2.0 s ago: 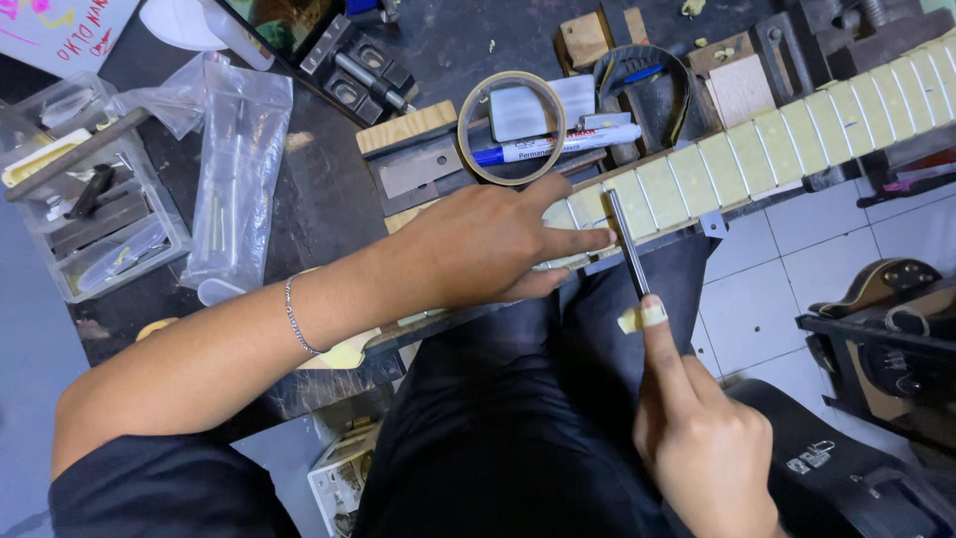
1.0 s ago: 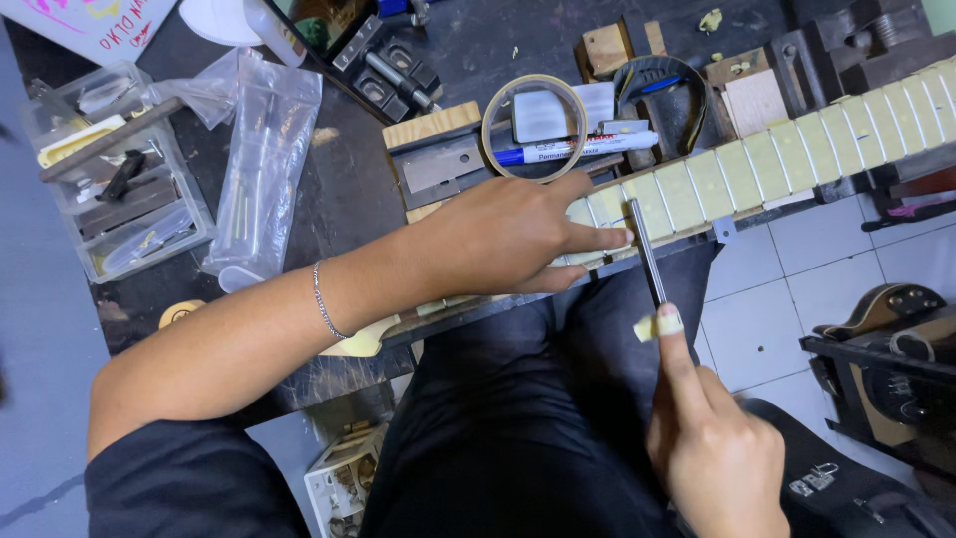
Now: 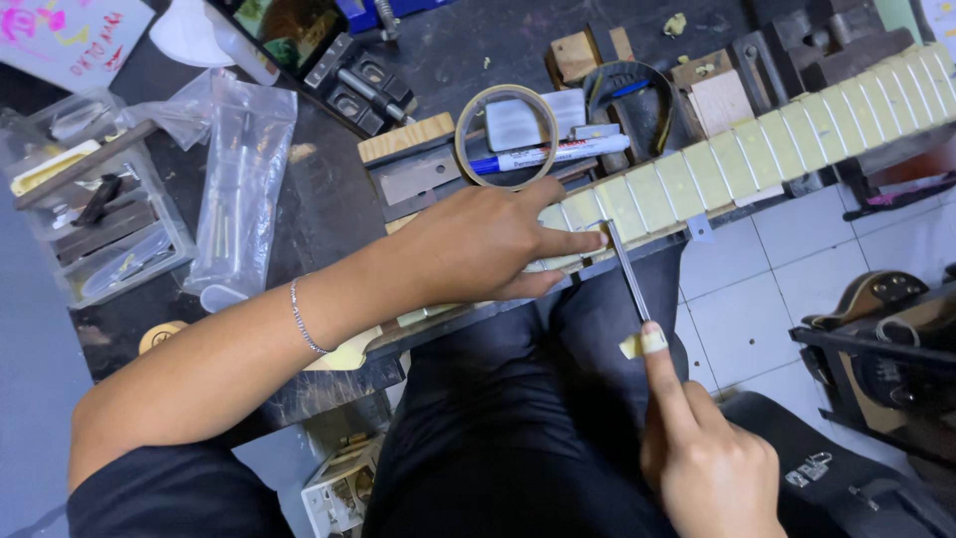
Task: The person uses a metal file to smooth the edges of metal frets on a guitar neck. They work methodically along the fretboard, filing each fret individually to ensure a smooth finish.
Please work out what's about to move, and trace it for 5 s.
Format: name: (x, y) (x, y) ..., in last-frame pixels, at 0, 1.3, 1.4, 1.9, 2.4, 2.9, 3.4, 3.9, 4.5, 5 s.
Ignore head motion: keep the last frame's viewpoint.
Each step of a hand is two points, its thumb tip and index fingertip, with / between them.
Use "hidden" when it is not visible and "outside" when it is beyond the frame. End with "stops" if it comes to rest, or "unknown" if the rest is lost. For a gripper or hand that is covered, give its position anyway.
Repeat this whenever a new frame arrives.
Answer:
metal fret file with red handle: (645, 317) (644, 313) (638, 295) (638, 298) (639, 290) (634, 283) (643, 312) (633, 279) (642, 313) (633, 283)
right hand: (669, 397)/(651, 328) (672, 391)/(650, 320) (666, 381)/(650, 311) (658, 388)/(645, 311) (660, 376)/(645, 307) (653, 362)/(641, 293) (664, 392)/(649, 326) (652, 367)/(640, 301) (663, 396)/(651, 326) (648, 369)/(638, 305)

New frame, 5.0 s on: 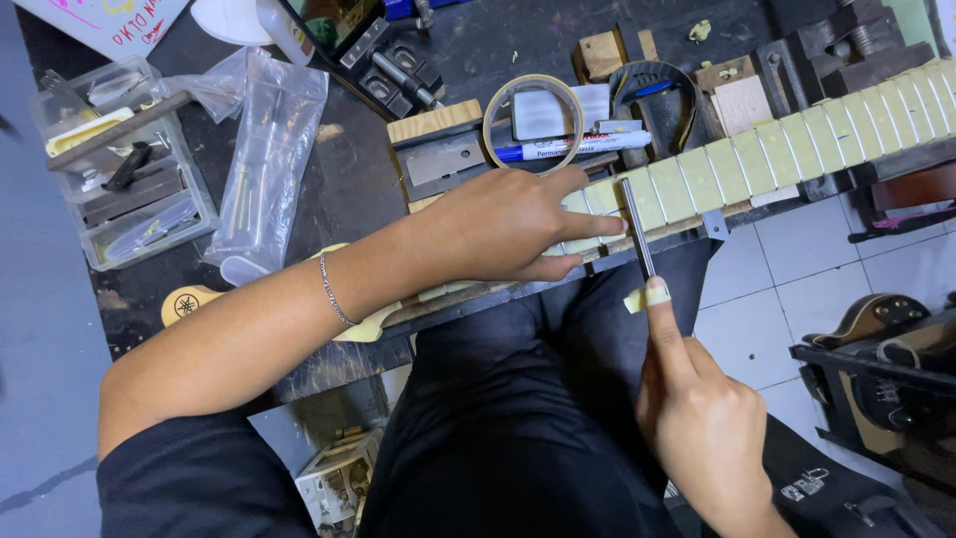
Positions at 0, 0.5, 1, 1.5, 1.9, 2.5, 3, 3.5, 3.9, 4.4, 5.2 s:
metal fret file with red handle: (651, 275) (656, 299) (658, 305) (654, 289) (656, 310) (654, 308) (650, 283) (654, 306) (656, 309) (647, 273) (656, 296)
right hand: (661, 361)/(656, 296) (666, 378)/(661, 313) (668, 384)/(661, 319) (658, 365)/(656, 300) (666, 390)/(662, 321) (666, 384)/(661, 318) (659, 367)/(655, 303) (664, 381)/(662, 313) (671, 389)/(663, 323) (658, 365)/(655, 298) (665, 380)/(661, 307)

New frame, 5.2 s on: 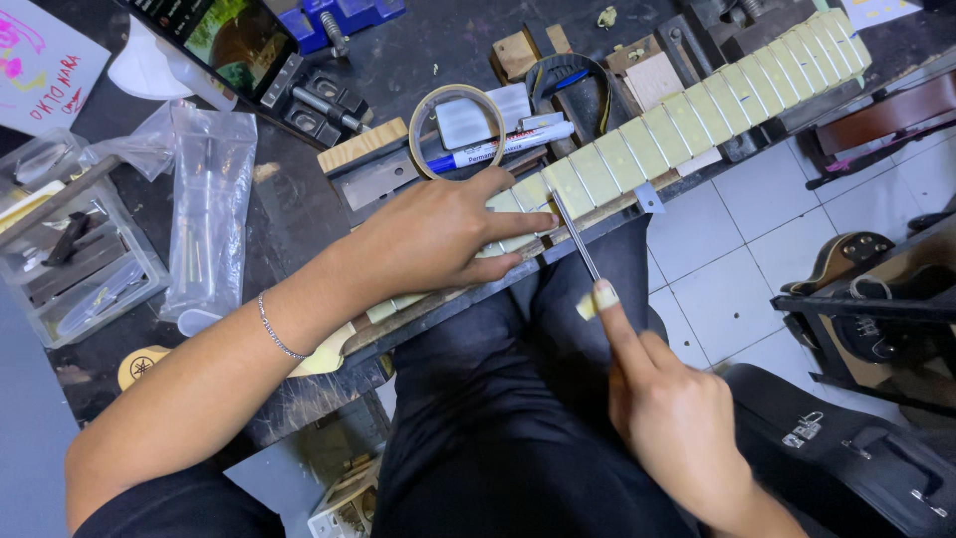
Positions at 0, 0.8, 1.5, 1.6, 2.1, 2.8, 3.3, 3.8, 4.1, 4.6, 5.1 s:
metal fret file with red handle: (596, 278) (553, 297) hidden hidden hidden (554, 232) stops
flat steel fret rocker: hidden hidden hidden hidden hidden (498, 319) (534, 296) (571, 228) (558, 188) stops
left hand: (513, 261)/(554, 218) (515, 252)/(540, 192) (519, 255)/(532, 187) (523, 256)/(533, 188) (502, 183)/(519, 129) (450, 273)/(475, 273) (539, 305)/(526, 273) (544, 256)/(552, 241) (520, 217)/(530, 199) (514, 220)/(522, 230) (512, 221)/(521, 231)
right hand: (625, 357)/(606, 288) (587, 319)/(560, 278) (570, 244)/(575, 227) (567, 240)/(573, 226) (573, 242)/(573, 230) (521, 381)/(523, 338) (540, 329)/(565, 263) (624, 199)/(619, 175) (598, 170)/(597, 157) (597, 171)/(605, 167) (605, 159)/(612, 173)

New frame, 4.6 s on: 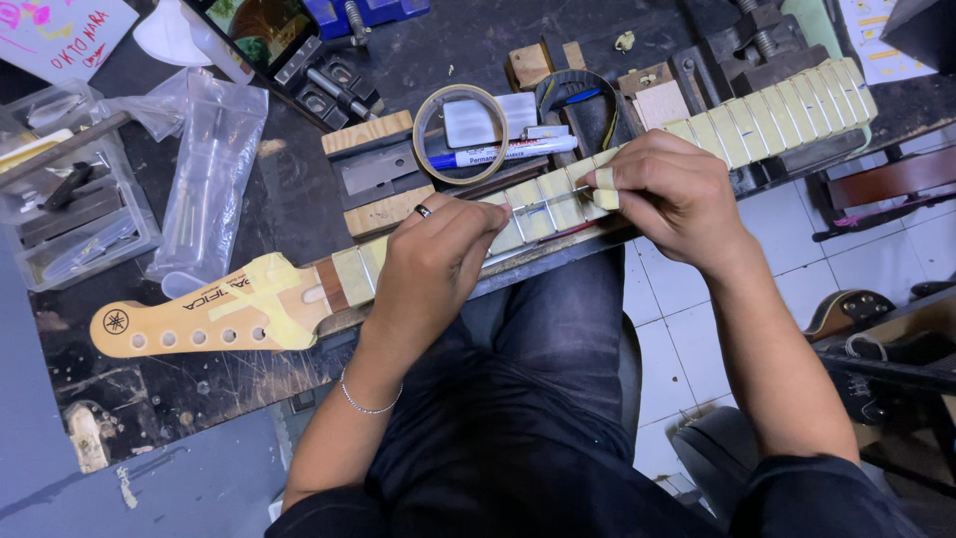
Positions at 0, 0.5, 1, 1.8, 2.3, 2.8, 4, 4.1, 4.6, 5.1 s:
right hand: (587, 184)/(595, 182) (597, 175)/(602, 189) (588, 180)/(598, 175) (606, 188)/(616, 179) (605, 193)/(617, 188) (609, 196)/(612, 182) (610, 193)/(615, 184) (606, 195)/(612, 182) (605, 195)/(617, 180) (613, 189)/(627, 179)

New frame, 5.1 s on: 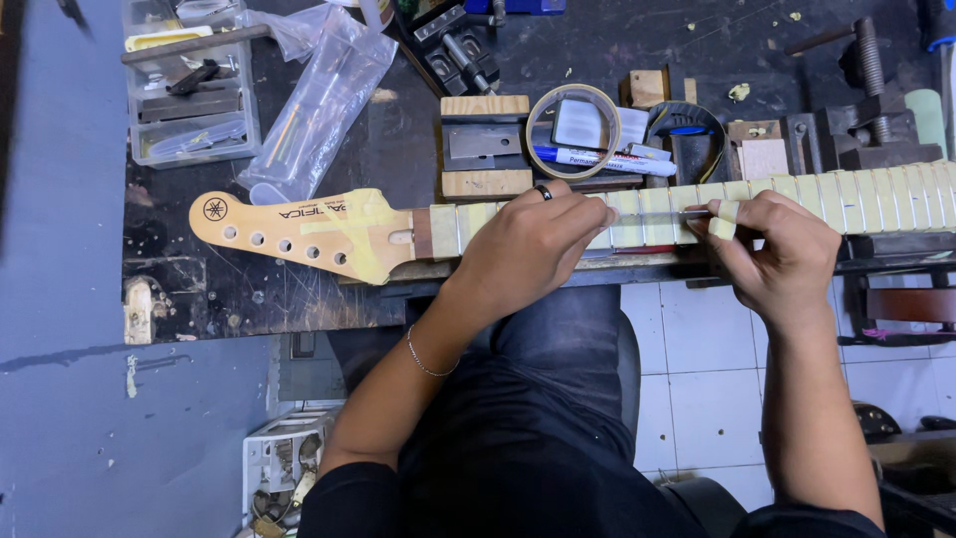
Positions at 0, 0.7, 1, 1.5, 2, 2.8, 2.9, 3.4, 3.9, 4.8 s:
left hand: (602, 222)/(596, 230) (599, 226)/(603, 227) (596, 227)/(607, 224) (595, 232)/(622, 220) (596, 232)/(618, 226) stops

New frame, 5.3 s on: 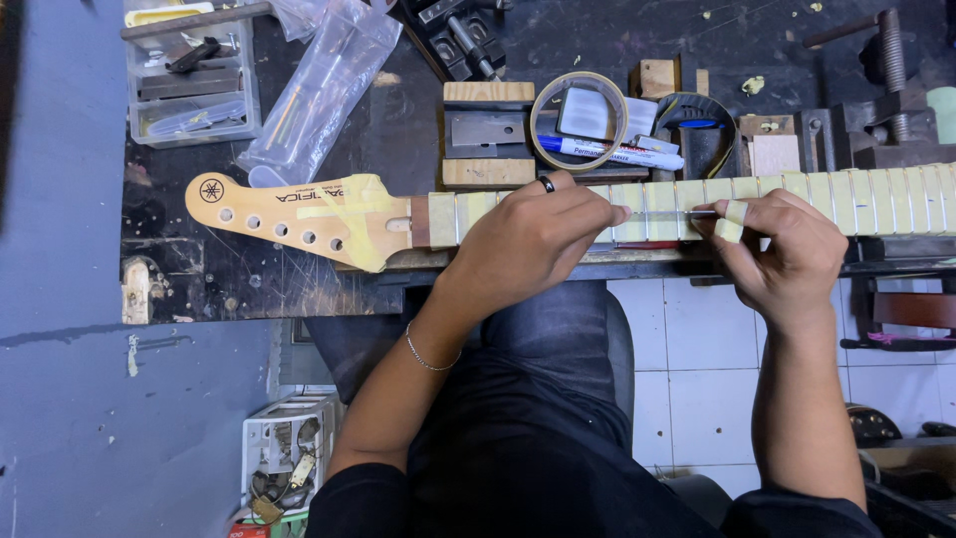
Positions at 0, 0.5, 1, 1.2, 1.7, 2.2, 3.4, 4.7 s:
flat steel fret rocker: (668, 215) (668, 215) (668, 215) (668, 215) (667, 213) (667, 213) (665, 201) (591, 175)
left hand: (601, 220)/(620, 218) (604, 220)/(617, 220) (601, 219)/(621, 217) (601, 220)/(620, 218) (603, 219)/(619, 218) (602, 219)/(618, 218) (589, 208)/(623, 201) (537, 184)/(557, 177)
right hand: (716, 216)/(729, 211) (709, 218)/(726, 210) (704, 220)/(724, 209) (708, 220)/(726, 211) (707, 217)/(726, 209) (706, 219)/(727, 210) (709, 205)/(731, 200) (645, 179)/(650, 156)

